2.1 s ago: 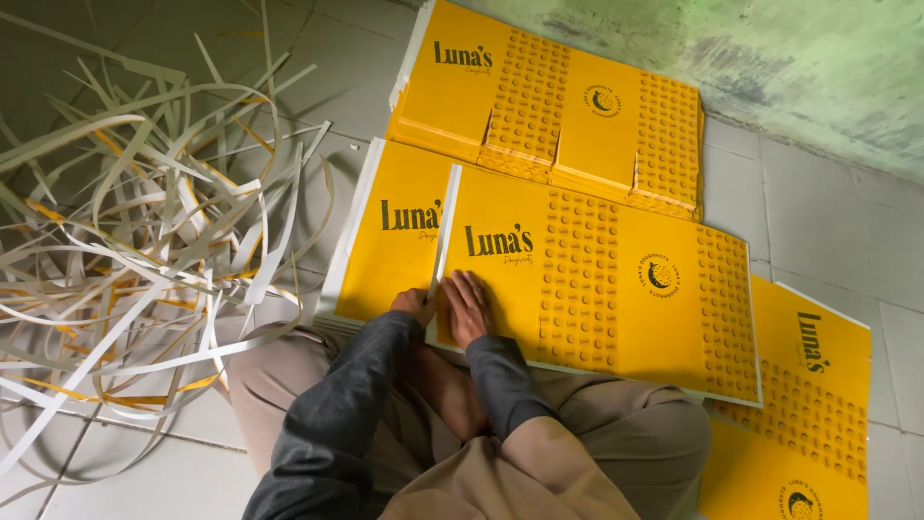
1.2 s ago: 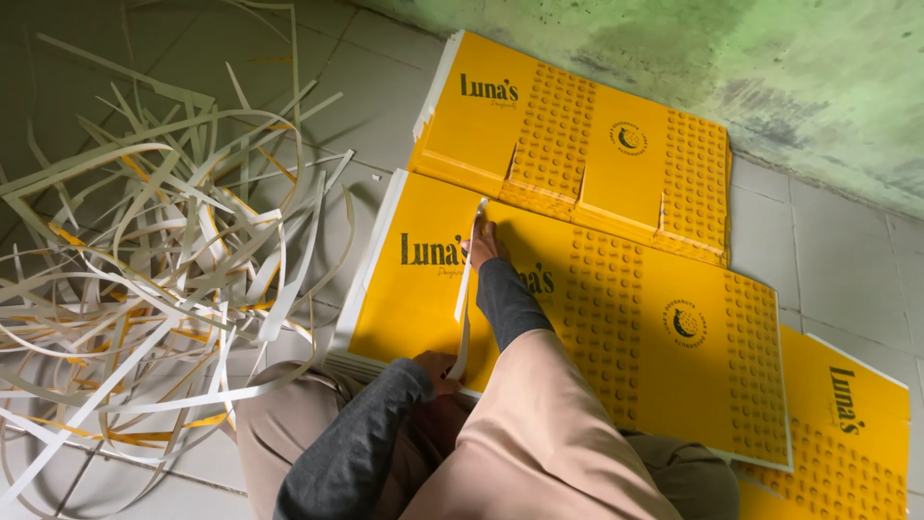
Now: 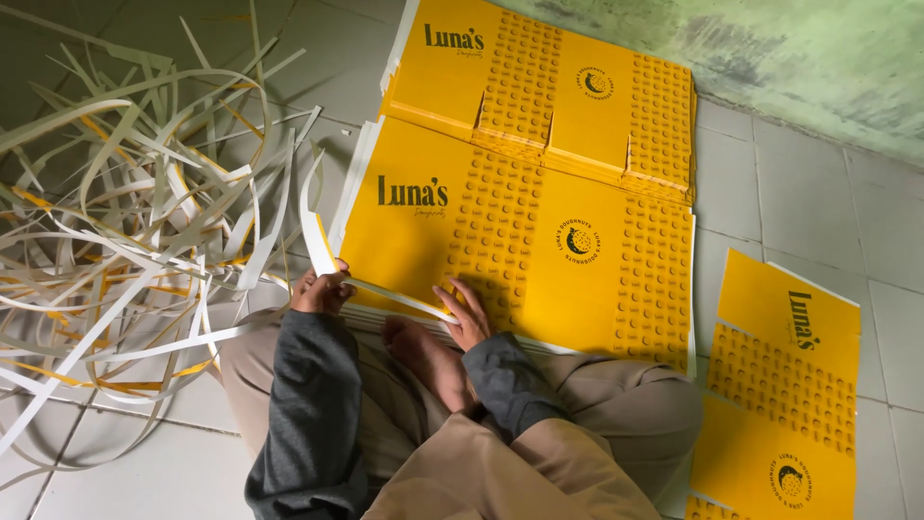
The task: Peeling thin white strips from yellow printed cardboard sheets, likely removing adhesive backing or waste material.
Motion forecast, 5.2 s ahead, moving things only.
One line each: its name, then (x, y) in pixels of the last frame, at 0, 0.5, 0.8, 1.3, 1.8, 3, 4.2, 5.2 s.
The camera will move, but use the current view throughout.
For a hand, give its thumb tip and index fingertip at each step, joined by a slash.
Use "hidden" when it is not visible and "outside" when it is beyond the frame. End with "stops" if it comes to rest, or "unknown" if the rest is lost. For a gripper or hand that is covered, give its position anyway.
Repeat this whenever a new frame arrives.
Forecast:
yellow printed cardboard sheet: (517, 235) (502, 232) (479, 219) (475, 218) (461, 207) (444, 191) (442, 193) (449, 186)
thin white cardboard strip: (354, 283) (411, 294) (412, 303) (390, 277) (427, 294) (458, 205) (438, 293) (446, 252)
left hand: (343, 276)/(344, 264) (397, 267)/(416, 287) (370, 256)/(390, 281) (438, 290)/(421, 259) (426, 278)/(422, 280) (440, 290)/(406, 254) (508, 346)/(518, 316) (512, 344)/(523, 312)
right hand: (440, 312)/(434, 285) (455, 310)/(452, 305) (461, 303)/(460, 307) (467, 300)/(466, 306) (481, 310)/(474, 300) (534, 342)/(530, 346) (574, 313)/(571, 301) (573, 268)/(576, 268)

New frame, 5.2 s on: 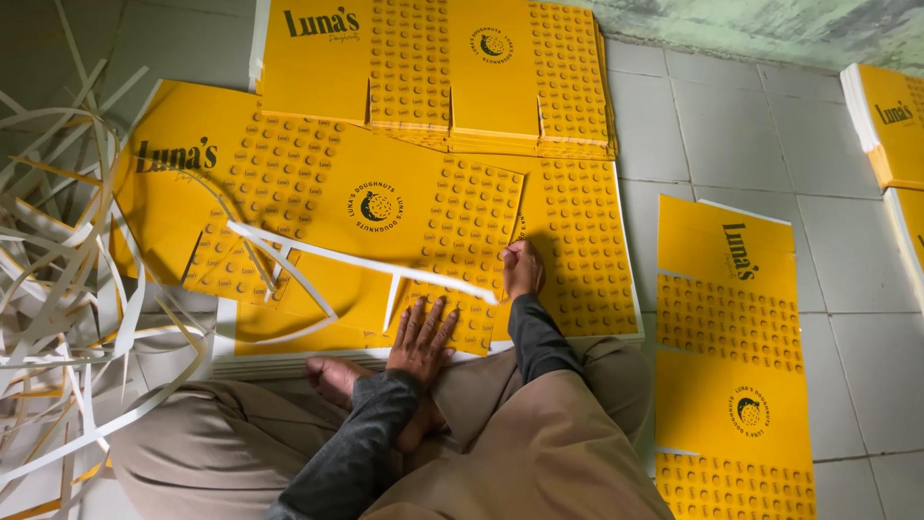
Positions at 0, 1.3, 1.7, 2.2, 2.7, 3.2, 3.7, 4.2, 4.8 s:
yellow printed cardboard sheet: (326, 211) (312, 214) (325, 212) (327, 217) (318, 213) (334, 212) (451, 236) (466, 237) (532, 150)
thin white cardboard strip: (368, 264) (331, 312) (149, 289) (56, 361) (43, 355) stops
left hand: (456, 348)/(458, 313) (401, 324)/(404, 314) (139, 301)/(154, 273) (82, 422)/(34, 408) (142, 391)/(132, 373) (252, 307)/(233, 299) (258, 287)/(215, 269) (289, 293)/(261, 280) (301, 278)/(288, 267)
right hand: (506, 250)/(510, 248) (403, 346)/(378, 331) (501, 309)/(513, 292) (465, 314)/(508, 276) (463, 313)/(497, 279) (493, 313)/(493, 301) (649, 334)/(648, 324) (657, 324)/(672, 304) (724, 285)/(750, 249)

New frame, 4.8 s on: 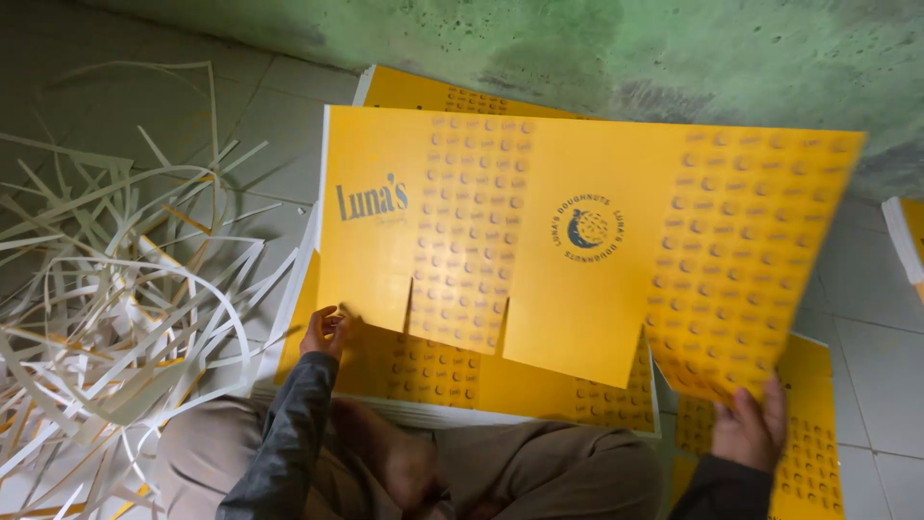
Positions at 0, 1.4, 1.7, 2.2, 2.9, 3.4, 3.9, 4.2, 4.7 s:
yellow printed cardboard sheet: (563, 238) (488, 160) (482, 148) (490, 141) (494, 152) stops
yellow printed cardboard sheet: (476, 378) (476, 378) (476, 378) (476, 378) (476, 378) (476, 378) (476, 378) (476, 378) (350, 340)
left hand: (343, 319)/(334, 308) (356, 216)/(345, 188) (335, 170)/(334, 152) (349, 177)/(340, 160) (352, 211)/(329, 186) (296, 335)/(283, 325) (302, 328)/(294, 316) (306, 331)/(297, 314) (298, 329)/(292, 318)
right hand: (735, 389)/(764, 359) (645, 243)/(652, 239) (642, 235)/(648, 230) (628, 217)/(641, 219) (599, 246)/(620, 233) (395, 399)/(383, 369) (391, 392)/(389, 362) (390, 391)/(389, 365) (390, 386)/(390, 372)

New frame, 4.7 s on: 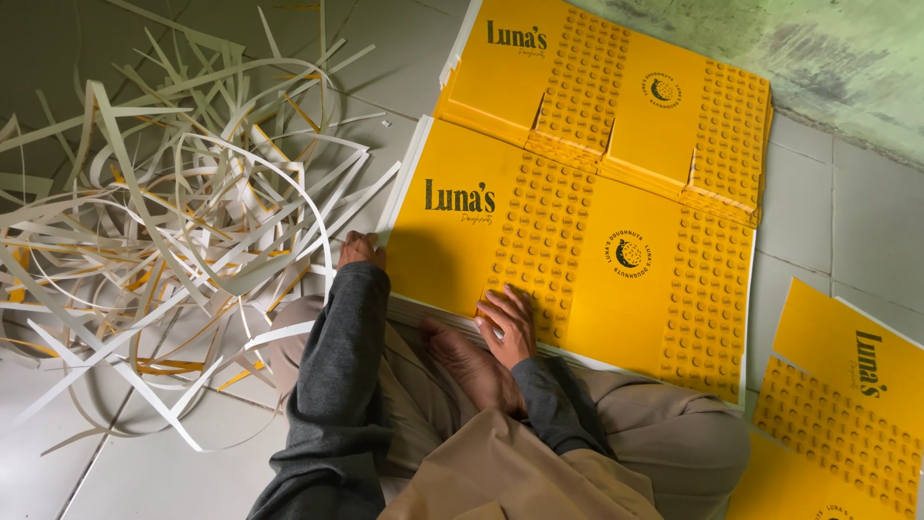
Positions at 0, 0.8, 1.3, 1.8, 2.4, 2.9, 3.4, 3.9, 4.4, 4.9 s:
yellow printed cardboard sheet: (576, 250) (626, 263) (633, 269) (629, 275) (603, 259) (564, 240) (557, 240) (504, 216) (490, 213) (478, 204)
thin white cardboard strip: (396, 202) (446, 242) (469, 244) (463, 250) (414, 263) (358, 261) (460, 288) (406, 272) (484, 274) (440, 263)
left hand: (384, 249)/(377, 238) (448, 271)/(433, 255) (458, 272)/(451, 274) (461, 301)/(451, 295) (423, 290)/(410, 270) (342, 250)/(356, 243) (476, 287)/(472, 308) (404, 254)/(416, 270) (487, 300)/(460, 268) (524, 302)/(536, 319)
right hand: (476, 319)/(475, 306) (558, 335)/(564, 342) (474, 290)/(471, 270) (466, 291)/(467, 263) (461, 321)/(457, 301) (486, 310)/(484, 290) (496, 311)/(498, 311) (523, 313)/(516, 303) (538, 333)/(542, 333) (563, 342)/(559, 328)

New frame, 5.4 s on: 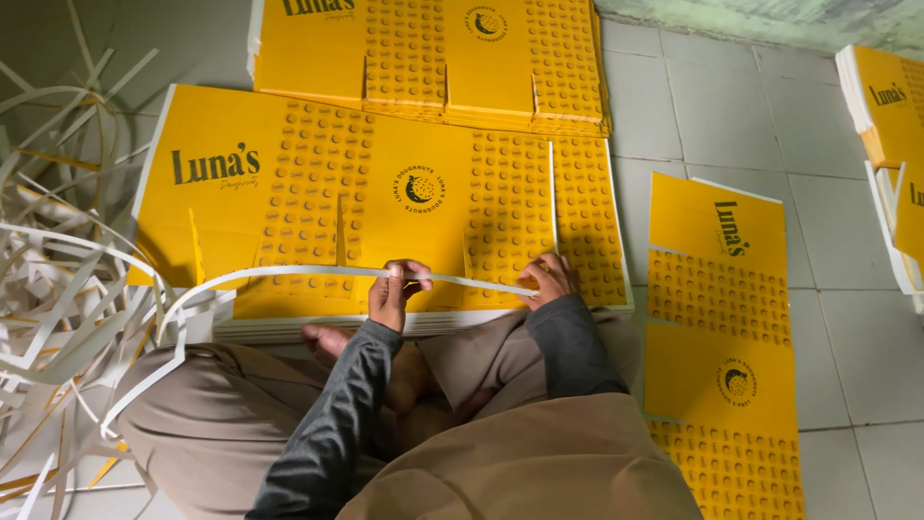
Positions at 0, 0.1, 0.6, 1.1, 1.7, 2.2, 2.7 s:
yellow printed cardboard sheet: (352, 195) (353, 195) (321, 194) (321, 191) (325, 194) stops
thin white cardboard strip: (332, 270) (333, 256) (343, 227) (332, 283) (329, 324) stops
short white cardboard strip: (553, 202) (553, 202) (553, 202) (535, 212) (531, 225) (532, 214) (529, 181)
left hand: (398, 269)/(418, 267) (424, 272)/(430, 257) (493, 303)/(488, 288) (501, 309)/(503, 277) (503, 311)/(509, 279) (503, 308)/(510, 283) (489, 317)/(504, 285)
right hand: (517, 293)/(526, 279) (513, 297)/(522, 281) (502, 303)/(505, 304) (521, 268)/(520, 272) (538, 272)/(534, 268) (546, 247)/(545, 243) (548, 220)/(544, 200)

